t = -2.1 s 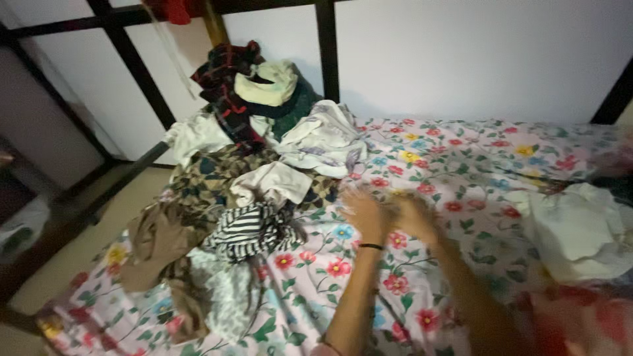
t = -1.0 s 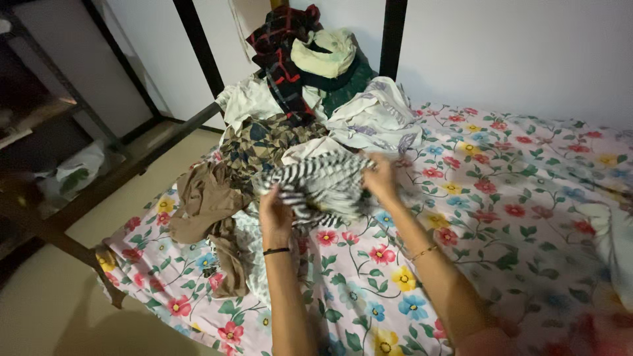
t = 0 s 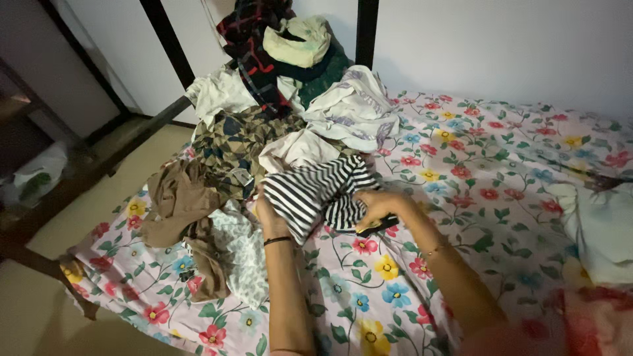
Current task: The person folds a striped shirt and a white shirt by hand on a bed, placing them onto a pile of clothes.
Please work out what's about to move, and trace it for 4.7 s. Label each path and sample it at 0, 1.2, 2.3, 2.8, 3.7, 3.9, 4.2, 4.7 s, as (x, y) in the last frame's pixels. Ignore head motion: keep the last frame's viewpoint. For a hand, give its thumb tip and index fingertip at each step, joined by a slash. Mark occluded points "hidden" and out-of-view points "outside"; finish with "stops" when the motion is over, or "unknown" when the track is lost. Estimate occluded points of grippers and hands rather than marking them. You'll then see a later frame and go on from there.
black and white striped shirt: (321, 193) (335, 193) (377, 156) (481, 140) (525, 166) (526, 166) (519, 163) (505, 170)
left hand: (262, 184)/(272, 181) (306, 191)/(288, 186) (361, 141)/(358, 143) (440, 140)/(450, 141) (503, 155)/(496, 142) (499, 179)/(490, 149) (473, 170)/(462, 157) (466, 154)/(460, 149)
right hand: (359, 221)/(359, 216) (352, 195)/(356, 178) (393, 148)/(391, 149) (507, 153)/(518, 150) (516, 185)/(516, 184) (539, 180)/(532, 177) (555, 169)/(559, 164) (508, 185)/(561, 155)

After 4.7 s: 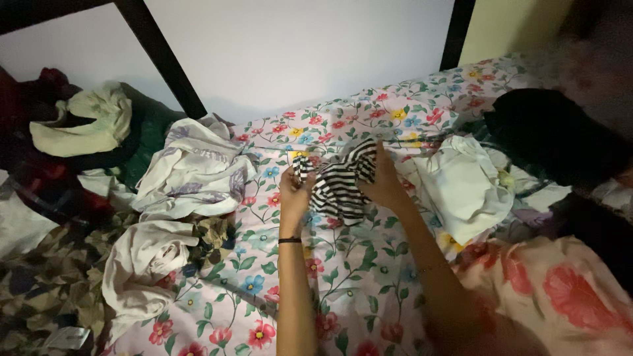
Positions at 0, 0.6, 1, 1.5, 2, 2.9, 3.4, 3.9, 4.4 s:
black and white striped shirt: (339, 185) (332, 189) (333, 187) (338, 176) (341, 179) (334, 181) (345, 180) (341, 173) (351, 175)
left hand: (308, 176)/(302, 171) (307, 190)/(305, 184) (335, 216)/(314, 187) (305, 189)/(294, 166) (323, 203)/(320, 174) (312, 173)/(310, 170) (339, 185)/(319, 186) (354, 192)/(329, 179) (316, 169)/(305, 171)
right hand: (357, 185)/(380, 141) (357, 172)/(364, 172) (342, 207)/(351, 200) (349, 180)/(352, 162) (358, 179)/(357, 168) (344, 208)/(349, 168) (367, 155)/(372, 147) (366, 155)/(368, 146) (362, 180)/(365, 161)

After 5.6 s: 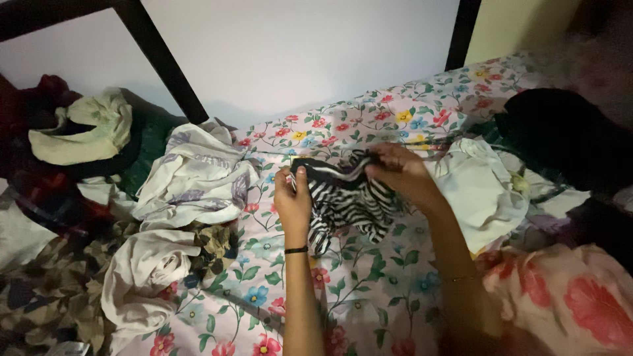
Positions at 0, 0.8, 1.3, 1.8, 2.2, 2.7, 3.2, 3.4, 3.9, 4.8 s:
black and white striped shirt: (344, 196) (348, 206) (353, 200) (346, 208) (347, 213) (333, 203) (321, 189) (333, 208) (335, 197) (356, 204)
left hand: (300, 170)/(297, 181) (308, 173)/(310, 194) (320, 170)/(326, 191) (317, 174)/(321, 185) (330, 184)/(321, 167) (303, 177)/(304, 168) (273, 176)/(270, 176) (276, 174)/(275, 174) (297, 173)/(301, 159) (322, 176)/(324, 162)
right hand: (377, 170)/(376, 151) (360, 162)/(378, 169) (335, 183)/(342, 177) (344, 203)/(331, 192) (346, 190)/(341, 175) (344, 195)/(353, 173) (360, 198)/(367, 179) (339, 265)/(337, 239) (343, 247)/(349, 198) (355, 220)/(356, 178)

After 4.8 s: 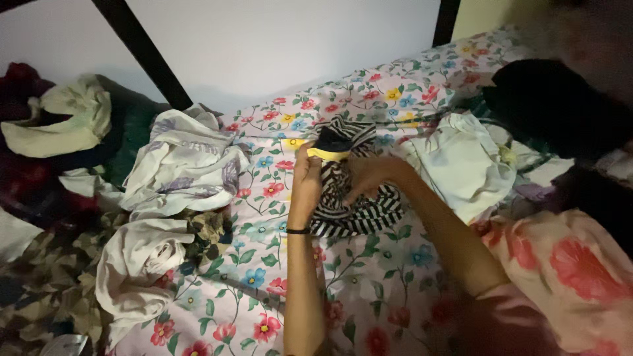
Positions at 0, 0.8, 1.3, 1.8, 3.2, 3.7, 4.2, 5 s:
black and white striped shirt: (348, 183) (355, 166) (361, 164) (352, 154) (336, 151) (327, 158) (321, 189) (346, 179)
left hand: (314, 155)/(315, 141) (315, 164)/(316, 155) (344, 172)/(320, 150) (310, 174)/(299, 162) (277, 197)/(263, 190) (239, 182)/(224, 170) (254, 182)/(250, 160) (340, 199)/(346, 182)
right hand: (348, 199)/(347, 157) (355, 186)/(366, 148) (367, 157)/(357, 139) (387, 132)/(381, 114) (406, 115)/(408, 108) (384, 158)/(375, 141) (344, 234)/(330, 214) (352, 241)/(338, 229)

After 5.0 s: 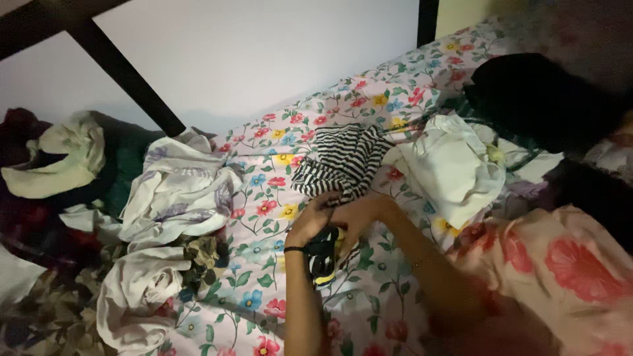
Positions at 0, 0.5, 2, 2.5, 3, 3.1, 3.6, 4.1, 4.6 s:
black and white striped shirt: (336, 193) (344, 207) (351, 209) (343, 193) (340, 192) (341, 191) (339, 192) (338, 193) (340, 198)
left hand: (333, 213)/(338, 195) (348, 242)/(351, 206) (317, 190)/(325, 183) (324, 195)/(304, 204) (319, 219)/(308, 229) (319, 225)/(308, 238) (297, 208)/(300, 208) (276, 212)/(281, 216) (275, 213)/(267, 216)
right hand: (345, 258)/(332, 245) (321, 192)/(334, 168) (371, 220)/(363, 208) (354, 181)/(356, 178) (356, 173)/(377, 177) (356, 176)/(382, 176) (360, 226)/(372, 207) (379, 191)/(386, 192) (392, 179)/(395, 175)

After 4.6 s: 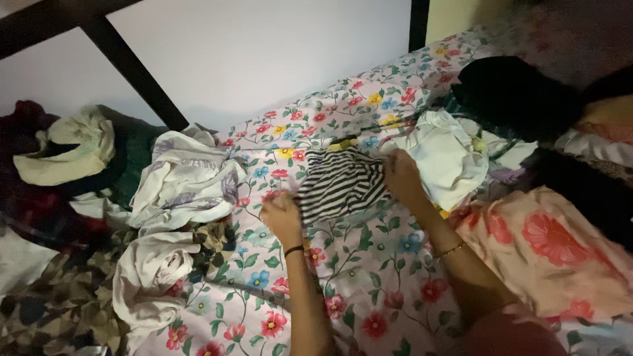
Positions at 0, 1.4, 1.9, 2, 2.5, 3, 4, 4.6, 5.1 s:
black and white striped shirt: (339, 183) (339, 181) (341, 182) (340, 183) (337, 181) (340, 188) (325, 195) (331, 193) (320, 202)
left hand: (279, 197)/(272, 200) (370, 212)/(355, 183) (360, 211)/(362, 198) (361, 212)/(362, 202) (363, 217)/(364, 206) (367, 208)/(368, 206) (332, 205)/(325, 196) (319, 183)/(313, 179) (335, 193)/(322, 179)
right hand: (387, 166)/(389, 162) (330, 148)/(337, 137) (329, 171)/(334, 155) (330, 167)/(337, 153) (346, 164)/(359, 148) (337, 170)/(351, 160) (341, 179)/(340, 178) (336, 165)/(345, 151) (325, 186)/(325, 176)

